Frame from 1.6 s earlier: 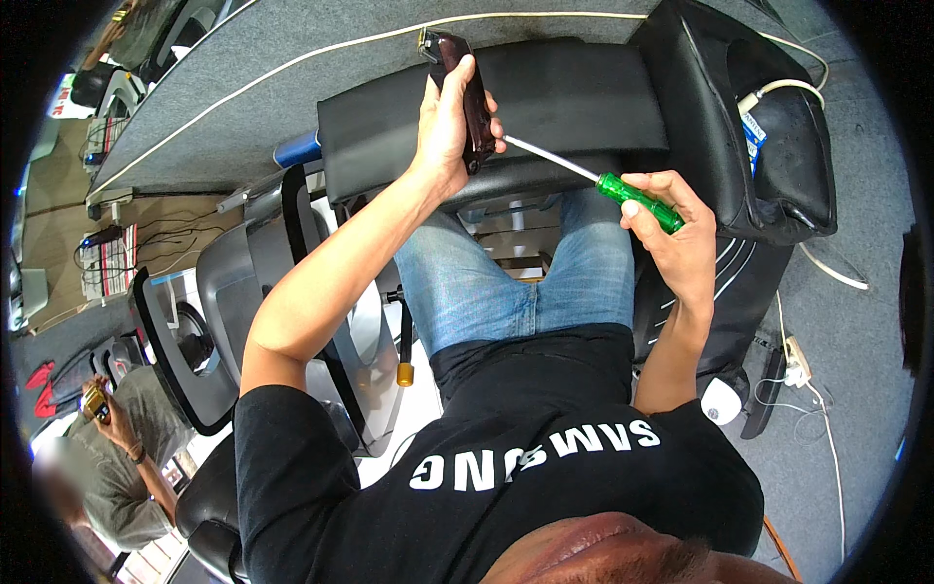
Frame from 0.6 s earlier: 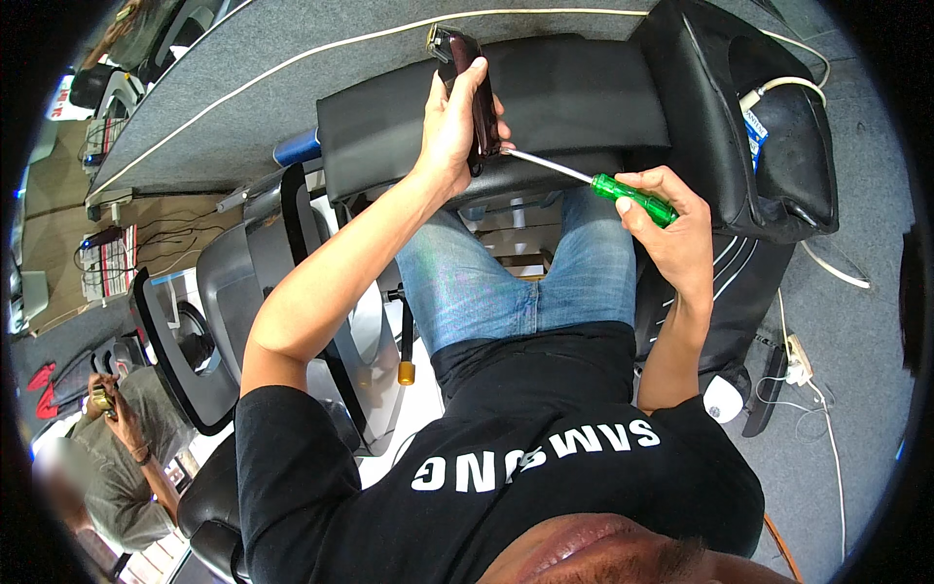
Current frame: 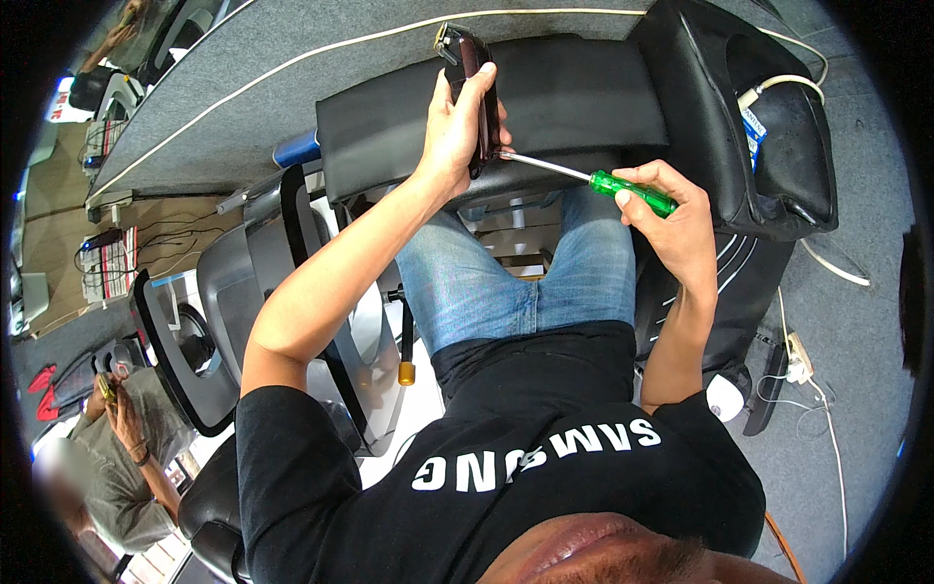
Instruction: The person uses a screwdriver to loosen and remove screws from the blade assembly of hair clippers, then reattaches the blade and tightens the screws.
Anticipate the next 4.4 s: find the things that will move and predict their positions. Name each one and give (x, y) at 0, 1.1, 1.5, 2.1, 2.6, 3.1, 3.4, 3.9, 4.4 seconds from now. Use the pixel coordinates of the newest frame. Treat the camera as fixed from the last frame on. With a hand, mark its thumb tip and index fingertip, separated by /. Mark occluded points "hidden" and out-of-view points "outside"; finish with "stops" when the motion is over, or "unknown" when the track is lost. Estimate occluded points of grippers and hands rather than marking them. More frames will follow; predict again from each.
green-handled screwdriver: (595, 180) (598, 178) (597, 176) (594, 158) stops
left hand: (491, 68)/(483, 86) (501, 75)/(488, 88) (508, 78)/(492, 87) (495, 68)/(485, 86) stops
right hand: (618, 196)/(619, 181) (623, 199)/(619, 171) (625, 201)/(614, 167) (640, 180)/(650, 171) (646, 177)/(640, 159) (627, 170)/(636, 148) (626, 172)/(643, 150) stops

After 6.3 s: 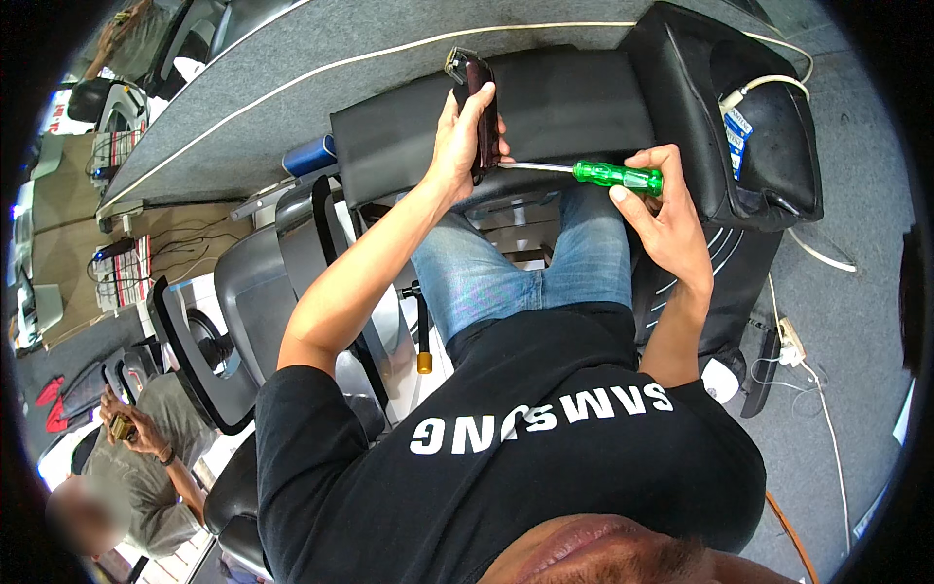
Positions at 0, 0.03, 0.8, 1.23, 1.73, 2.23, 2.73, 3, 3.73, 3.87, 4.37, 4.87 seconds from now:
green-handled screwdriver: (579, 171) (580, 171) (581, 172) (578, 175) (578, 170) (579, 171) (577, 173) (579, 172) (590, 235) (585, 338) (557, 375) (626, 197)
right hand: (613, 186)/(634, 162) (612, 189)/(632, 164) (612, 183)/(633, 164) (605, 196)/(626, 168) (616, 180)/(633, 164) (613, 182)/(636, 164) (612, 184)/(636, 166) (613, 181)/(635, 167) (602, 274)/(597, 214) (530, 385)/(535, 340) (565, 516)/(551, 503) (786, 225)/(708, 214)

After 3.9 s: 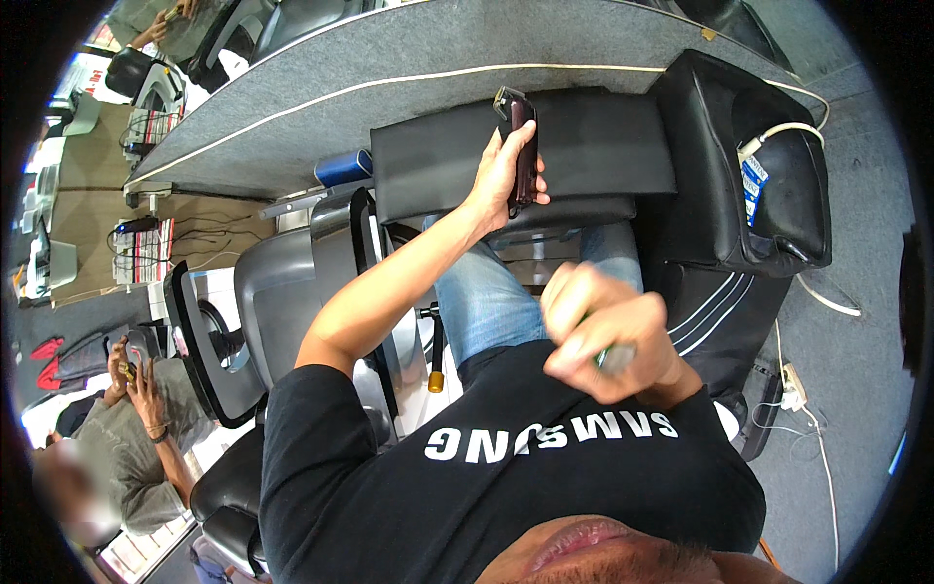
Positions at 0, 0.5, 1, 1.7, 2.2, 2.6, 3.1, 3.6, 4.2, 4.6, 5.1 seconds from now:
green-handled screwdriver: (604, 356) (579, 385) (647, 235) (612, 223) (588, 216) (589, 196) (595, 193) (597, 189) (590, 190) stops
left hand: (531, 124)/(526, 139) (533, 125)/(529, 145) (526, 121)/(532, 137) (525, 123)/(531, 142) (530, 126)/(531, 146) (534, 128)/(544, 143) (524, 125)/(539, 136) (522, 124)/(526, 142) (517, 124)/(532, 137) (531, 127)/(530, 140) (542, 142)/(530, 143)
right hand: (552, 395)/(560, 355) (577, 517)/(566, 502) (788, 264)/(719, 253) unknown

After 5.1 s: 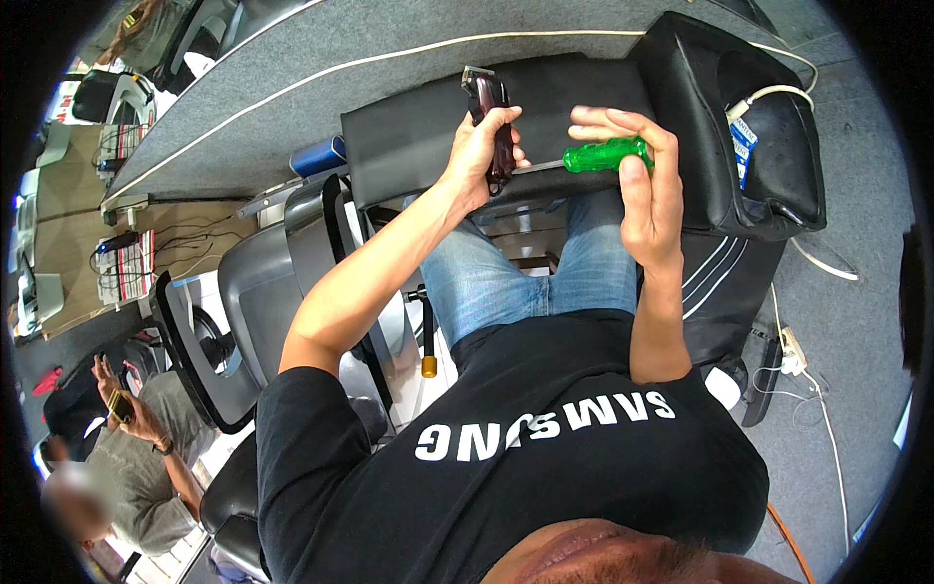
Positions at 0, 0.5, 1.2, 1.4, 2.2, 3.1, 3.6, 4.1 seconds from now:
green-handled screwdriver: (572, 161) (574, 163) (576, 163) (577, 164) (575, 161) (578, 160) (588, 173) (589, 184)
right hand: (611, 152)/(610, 117) (616, 154)/(616, 117) (615, 152)/(613, 123) (614, 154)/(612, 123) (606, 156)/(609, 108) (596, 162)/(615, 130) (608, 190)/(623, 163) (615, 199)/(633, 179)

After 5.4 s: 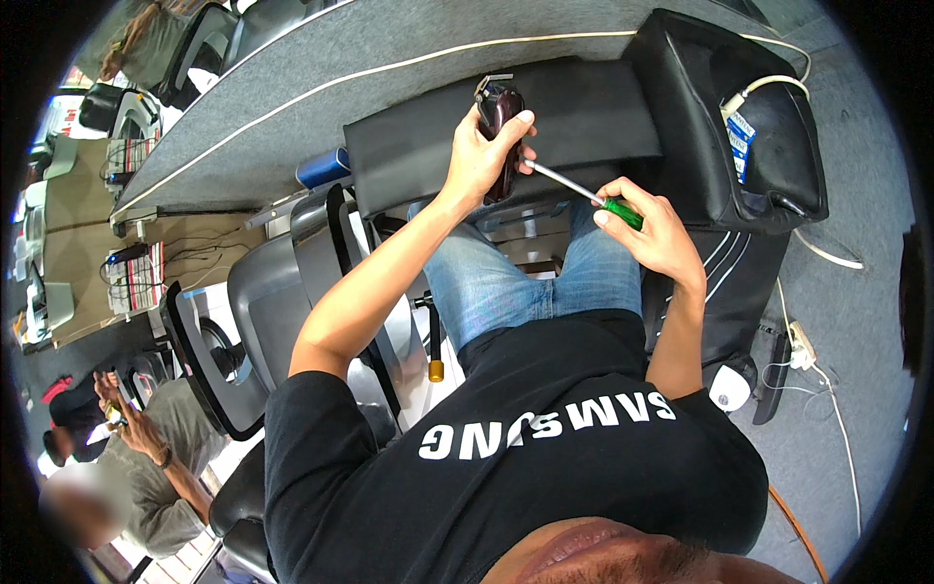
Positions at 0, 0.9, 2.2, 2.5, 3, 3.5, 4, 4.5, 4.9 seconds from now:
green-handled screwdriver: (597, 200) (602, 178) (599, 179) (599, 179) (601, 177) (599, 182) (602, 176) stops
left hand: (529, 114)/(514, 114) (544, 136)/(520, 96) stops
right hand: (596, 217)/(605, 204) (601, 195)/(595, 161) (596, 195)/(593, 174) (597, 195)/(592, 172) (600, 193)/(593, 177) (597, 196)/(591, 181) (599, 193)/(598, 173) (598, 196)/(597, 175) (601, 190)/(600, 167)

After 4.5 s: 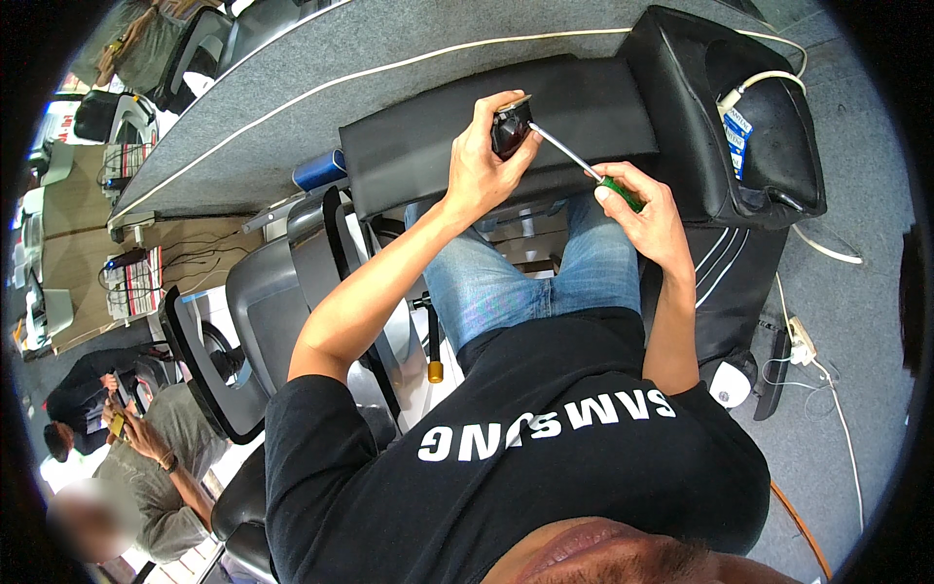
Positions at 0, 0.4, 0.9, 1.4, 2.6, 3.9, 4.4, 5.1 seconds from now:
dark maroon hair clipper: (509, 130) (509, 129) (530, 141) (525, 135) (534, 143) (537, 149) stops
green-handled screwdriver: (598, 178) (597, 171) (571, 149) (573, 138) (578, 139) (585, 142) (579, 145) (576, 138)
left hand: (539, 135)/(515, 96) (538, 135)/(516, 95) (550, 154)/(534, 110) (546, 146)/(528, 104) (554, 159)/(540, 118) stops
right hand: (596, 194)/(593, 173) (598, 189)/(597, 166) (542, 155)/(551, 139) (543, 137)/(549, 132) (552, 142)/(559, 139) (552, 142)/(554, 144) stops

